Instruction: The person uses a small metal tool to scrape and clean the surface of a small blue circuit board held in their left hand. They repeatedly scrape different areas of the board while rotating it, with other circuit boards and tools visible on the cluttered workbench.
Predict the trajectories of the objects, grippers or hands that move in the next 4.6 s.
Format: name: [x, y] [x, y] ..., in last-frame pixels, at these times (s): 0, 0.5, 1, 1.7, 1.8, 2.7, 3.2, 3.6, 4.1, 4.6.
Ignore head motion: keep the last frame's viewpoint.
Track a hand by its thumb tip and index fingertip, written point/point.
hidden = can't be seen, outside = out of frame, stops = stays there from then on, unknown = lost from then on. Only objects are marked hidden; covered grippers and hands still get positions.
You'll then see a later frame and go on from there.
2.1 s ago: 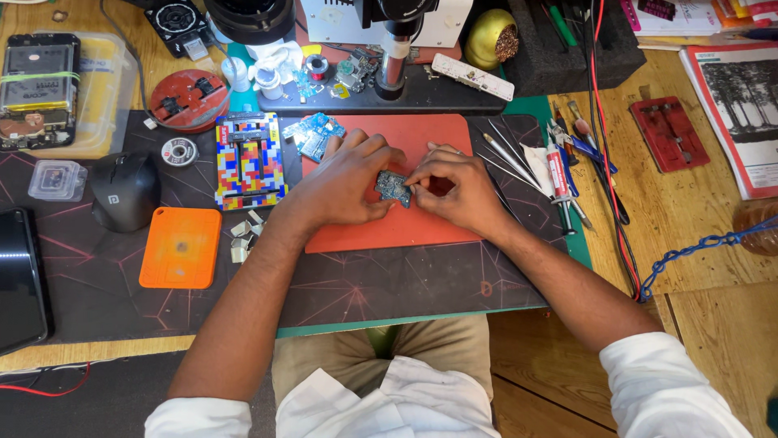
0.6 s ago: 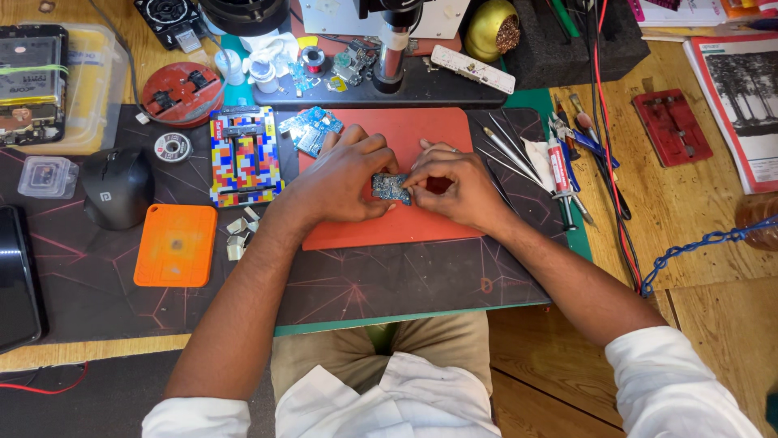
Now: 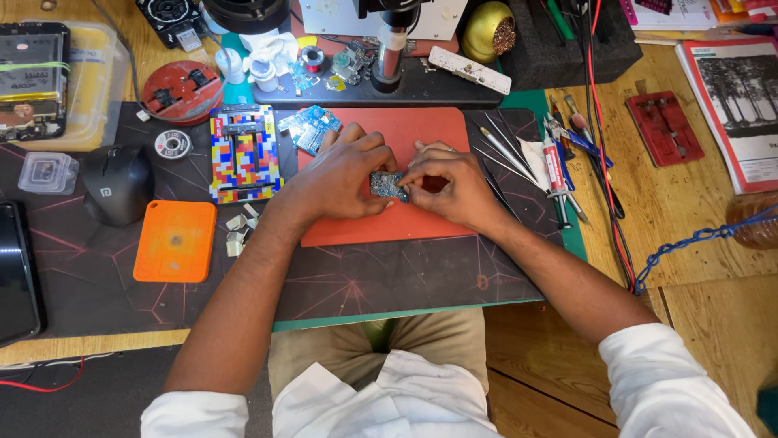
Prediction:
right hand: [415, 190]/[406, 182] [407, 192]/[406, 182] [405, 191]/[402, 180] [407, 193]/[406, 184] [401, 197]/[400, 188] stops

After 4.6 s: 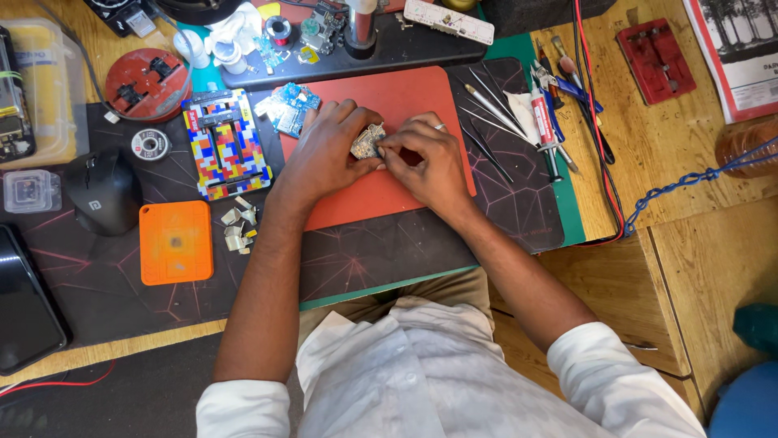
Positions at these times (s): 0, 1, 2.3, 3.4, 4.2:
small metal scraping blade: [378, 145] [417, 125] [392, 142] [392, 154] [389, 154]
left hand: [379, 169]/[378, 124] [378, 177]/[376, 132] [368, 165]/[373, 123] [367, 164]/[371, 121] [368, 163]/[364, 113]
right hand: [384, 151]/[384, 143] [423, 134]/[423, 125] [400, 149]/[399, 142] [401, 160]/[399, 155] [396, 161]/[396, 156]

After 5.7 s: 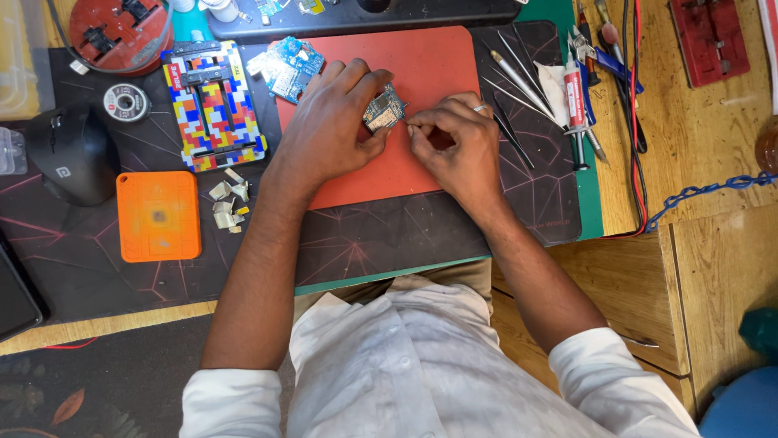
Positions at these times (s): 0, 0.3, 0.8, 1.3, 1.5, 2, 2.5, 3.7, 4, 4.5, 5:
small blue circuit board: [384, 109] [386, 111] [391, 112] [390, 109] [386, 95] [368, 119] [388, 122] [395, 115] stops
small metal scraping blade: [406, 123] [406, 124] [405, 124] [407, 122] [416, 116] [425, 110] [423, 115] [417, 121] [417, 121] [432, 103] [425, 130]
left hand: [384, 134]/[387, 77] [383, 135]/[394, 80] [376, 141]/[395, 75] [373, 134]/[393, 69] [378, 107]/[396, 58] [371, 140]/[367, 92] [385, 153]/[393, 82] [396, 142]/[403, 92] [397, 140]/[406, 104] [383, 134]/[402, 79] [386, 140]/[401, 103]
right hand: [416, 130]/[414, 124] [414, 131]/[415, 125] [413, 131]/[413, 124] [415, 131]/[414, 123] [428, 125]/[425, 117] [435, 120]/[436, 112] [431, 124]/[430, 118] [425, 130]/[426, 125] [427, 132]/[425, 125] [440, 110]/[445, 107] [435, 144]/[432, 135]

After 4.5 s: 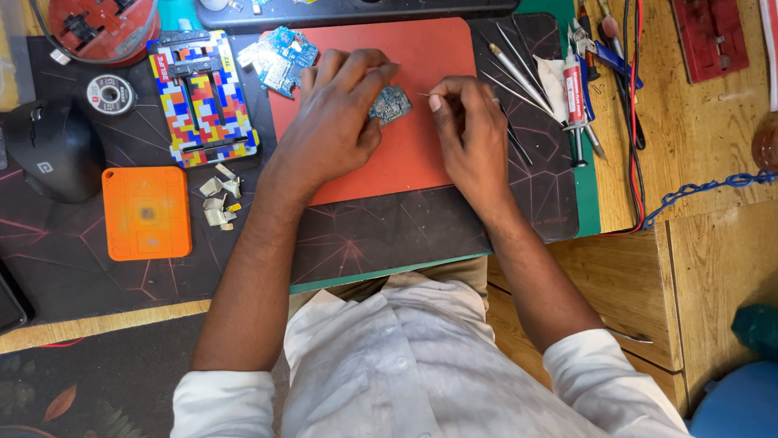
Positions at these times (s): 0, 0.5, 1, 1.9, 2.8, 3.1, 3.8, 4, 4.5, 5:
small metal scraping blade: [425, 94] [418, 122] [406, 127] [403, 123] [405, 116] [404, 114] hidden hidden hidden hidden
small metal shield piece: hidden hidden hidden hidden hidden hidden [379, 123] [359, 139] [308, 178] [256, 218]
left hand: [375, 126]/[394, 68] [378, 132]/[393, 93] [378, 137]/[393, 101] [380, 130]/[389, 104] [382, 134]/[391, 101] [380, 135]/[391, 94] [377, 120]/[374, 114] [360, 142]/[372, 129] [382, 134]/[397, 101] [388, 124]/[403, 97]
right hand: [434, 101]/[439, 98] [429, 136]/[426, 127] [417, 136]/[416, 128] [410, 135]/[413, 129] [402, 119]/[413, 108] [403, 119]/[418, 109] [422, 120]/[438, 117] [426, 127]/[437, 128] [422, 127]/[433, 130] [419, 125]/[428, 121]

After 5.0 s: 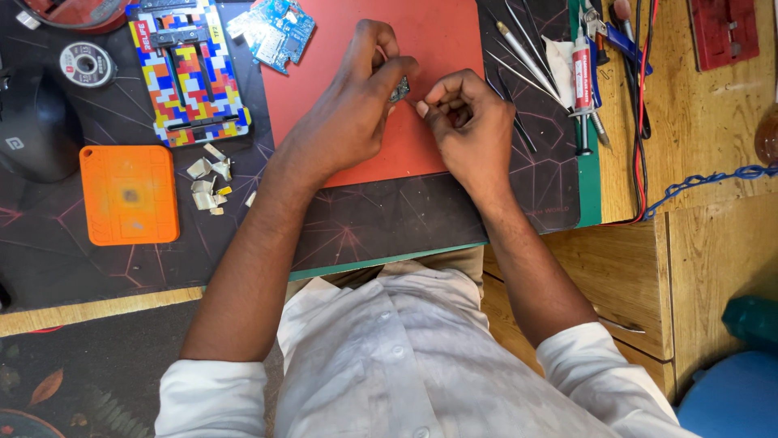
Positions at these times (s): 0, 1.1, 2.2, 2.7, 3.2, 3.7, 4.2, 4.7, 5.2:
small blue circuit board: [397, 90] [394, 90] [386, 80] [387, 86] [381, 89] stops
small metal scraping blade: hidden [420, 101] [416, 84] [408, 82] [401, 83] [398, 82] [396, 84] [394, 87] [409, 89]
left hand: [393, 101]/[411, 72] [397, 112]/[418, 71] [386, 85]/[384, 56] [391, 107]/[395, 28] [389, 110]/[387, 21] [389, 107]/[384, 16] [392, 107]/[377, 0] [389, 110]/[379, 10] [379, 103]/[386, 15]
right hand: [424, 104]/[436, 101] [425, 103]/[437, 92] [427, 85]/[437, 78] [416, 88]/[419, 79] [404, 89]/[412, 75] [404, 90]/[408, 78] [402, 90]/[406, 90] [400, 92]/[410, 95] [414, 89]/[430, 83]

